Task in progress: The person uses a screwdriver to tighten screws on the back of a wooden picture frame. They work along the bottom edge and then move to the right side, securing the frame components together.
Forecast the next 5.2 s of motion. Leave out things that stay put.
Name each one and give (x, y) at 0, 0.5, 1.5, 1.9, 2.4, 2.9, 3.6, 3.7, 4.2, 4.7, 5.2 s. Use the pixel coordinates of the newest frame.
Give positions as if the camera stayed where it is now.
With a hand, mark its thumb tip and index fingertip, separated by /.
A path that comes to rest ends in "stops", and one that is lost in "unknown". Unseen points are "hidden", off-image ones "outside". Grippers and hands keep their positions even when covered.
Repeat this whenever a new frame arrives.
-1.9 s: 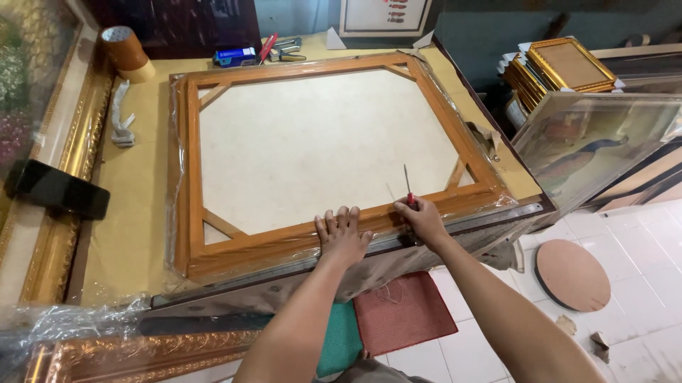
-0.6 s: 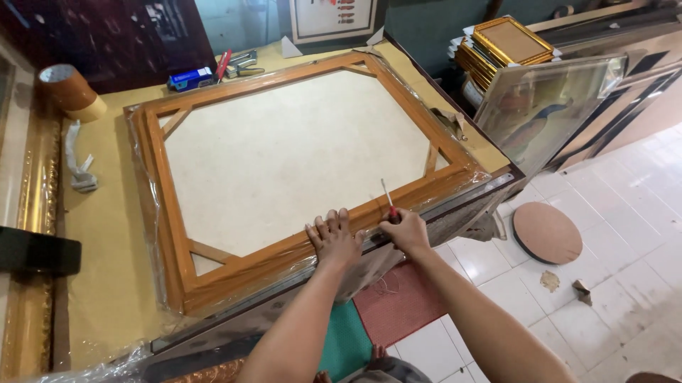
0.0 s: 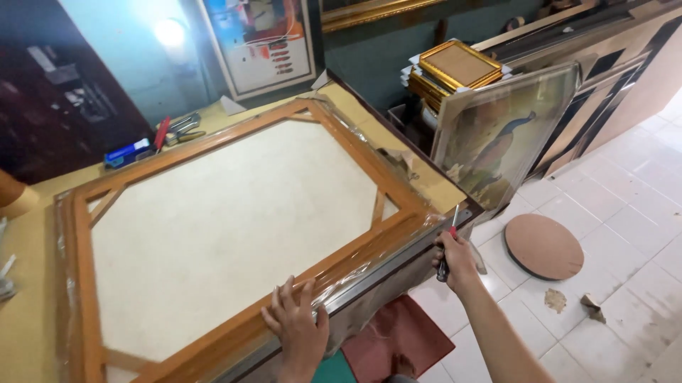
red and black handled screwdriver: (452, 234) (450, 170) (354, 238) (301, 295) (306, 294) (315, 336) (311, 331) stops
left hand: (320, 308)/(313, 282) (426, 255)/(410, 218) (327, 298)/(322, 287) (276, 338)/(270, 319) (269, 331)/(262, 329) (277, 317)/(260, 297) stops
right hand: (440, 236)/(442, 240) (439, 180)/(438, 180) (351, 247)/(351, 249) (307, 305)/(306, 297) (299, 317)/(304, 299) (309, 350)/(311, 326) (309, 344)/(306, 319) (304, 349)/(302, 323) (305, 347)/(305, 329) (304, 345)/(301, 333) (308, 341)/(303, 339)

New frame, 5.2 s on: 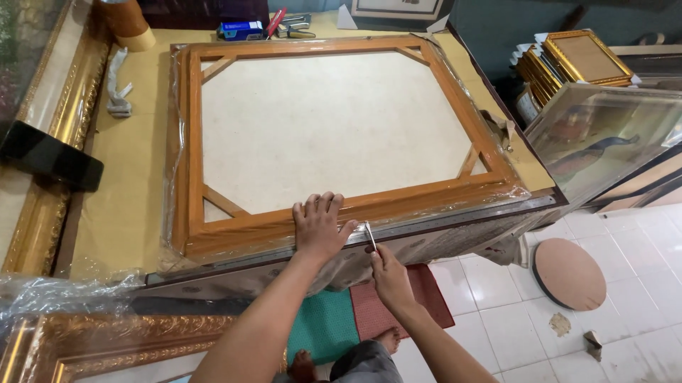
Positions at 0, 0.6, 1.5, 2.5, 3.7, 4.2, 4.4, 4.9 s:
red and black handled screwdriver: (375, 250) (379, 257) (379, 209) (382, 216) (381, 215) (372, 208) stops
right hand: (375, 253)/(367, 252) (364, 255)/(372, 274) (361, 221)/(366, 215) (366, 226)/(368, 220) (371, 227)/(370, 221) (359, 228)/(366, 224) (360, 226)/(369, 223) (362, 220)/(371, 221)

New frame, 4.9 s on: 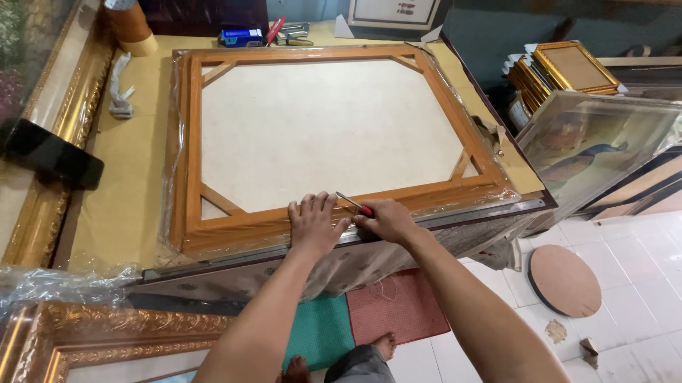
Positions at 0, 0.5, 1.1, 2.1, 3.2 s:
red and black handled screwdriver: (365, 211) (364, 209) (363, 210) (358, 217) (363, 259)
right hand: (354, 219)/(363, 220) (354, 219)/(362, 218) (353, 220)/(361, 220) (354, 233)/(361, 227) (360, 263)/(355, 235)

